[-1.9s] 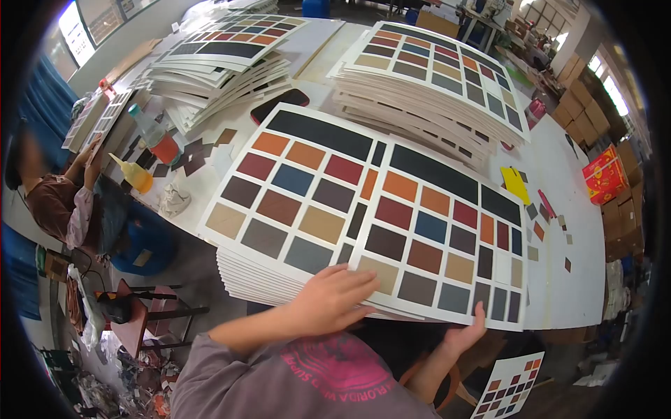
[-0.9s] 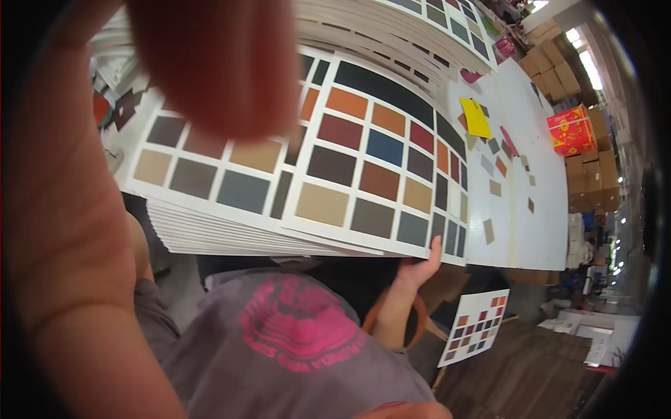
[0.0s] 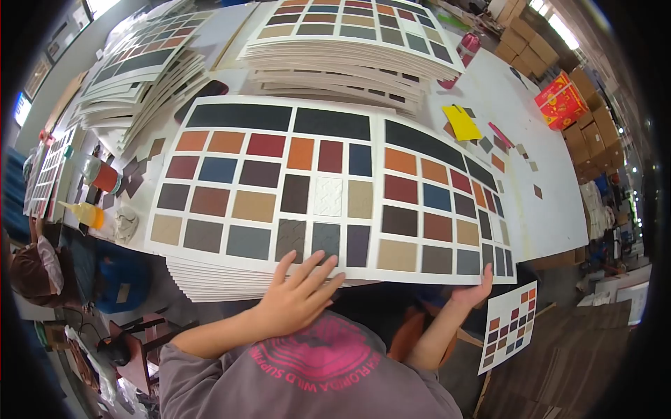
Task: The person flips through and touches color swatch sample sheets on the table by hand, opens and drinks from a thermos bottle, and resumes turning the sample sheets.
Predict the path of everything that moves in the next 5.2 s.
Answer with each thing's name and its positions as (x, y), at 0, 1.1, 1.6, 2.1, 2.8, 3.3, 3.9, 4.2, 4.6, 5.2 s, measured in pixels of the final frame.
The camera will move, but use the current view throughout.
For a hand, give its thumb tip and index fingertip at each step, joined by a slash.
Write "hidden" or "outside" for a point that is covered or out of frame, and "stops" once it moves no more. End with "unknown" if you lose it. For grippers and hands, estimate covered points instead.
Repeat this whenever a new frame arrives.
swatch sheet with wide black header panels: (449, 204) (439, 209) (443, 205) (442, 177) (310, 193) (313, 170) (360, 18) (359, 26) (355, 20) (355, 20)
left hand: (327, 301)/(340, 276) (354, 287)/(351, 241) (269, 262)/(272, 236) (146, 242)/(149, 236) (209, 271)/(202, 233) (118, 312)/(146, 254) (234, 243)/(249, 223) (253, 252)/(266, 231) (261, 263)/(272, 245) (286, 264)/(291, 252)
right hand: (486, 263)/(479, 251) (478, 264)/(474, 252) (482, 265)/(475, 250) (482, 272)/(479, 252) (372, 270)/(341, 277) (411, 288)/(396, 256) (412, 36)/(403, 40) (411, 48)/(397, 56) (358, 52)/(350, 66) outside

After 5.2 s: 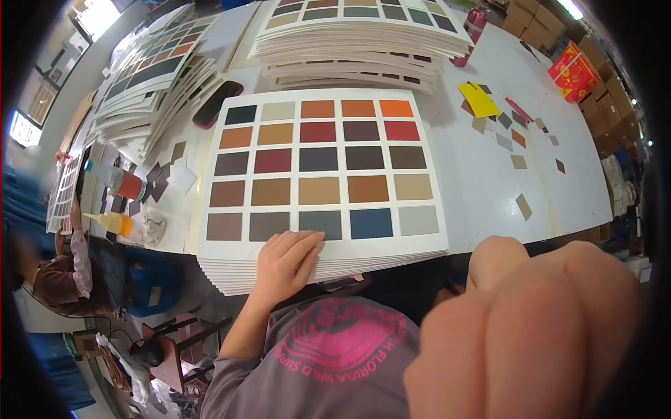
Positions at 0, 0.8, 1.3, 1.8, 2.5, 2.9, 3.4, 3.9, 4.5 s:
swatch sheet with five-by-five color grid: (319, 159) (319, 159) (318, 155) (370, 156) stops
left hand: (315, 249)/(320, 237) (287, 259)/(266, 224) (291, 260)/(267, 224) (332, 264)/(320, 227) (333, 261)/(321, 233) stops
right hand: outside (440, 243)/(449, 219) (408, 240)/(418, 205) (421, 234)/(429, 215) (428, 226)/(434, 206) (423, 227)/(432, 206) stops

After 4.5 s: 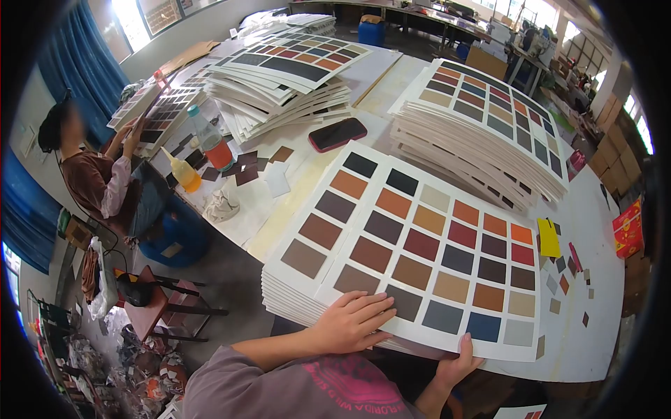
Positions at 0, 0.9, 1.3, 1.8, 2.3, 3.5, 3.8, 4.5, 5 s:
swatch sheet with five-by-five color grid: (457, 260) (458, 258) (457, 260) (461, 261) (486, 275) (493, 273) (491, 272) (496, 272) (517, 294)
left hand: (387, 334)/(394, 311) (388, 334)/(394, 310) (387, 335)/(394, 312) (377, 337)/(385, 323) (387, 339)/(402, 319) (390, 334)/(398, 322) (389, 331)/(397, 322) (390, 337)/(399, 325) (412, 351)/(423, 327)
right hand: (468, 337)/(480, 324) (467, 337)/(479, 324) (466, 337)/(478, 324) (473, 340)/(481, 330) (481, 341)/(497, 328) (476, 346)/(497, 331) (477, 345)/(497, 329) (477, 343)/(497, 331) (505, 355)/(510, 344)

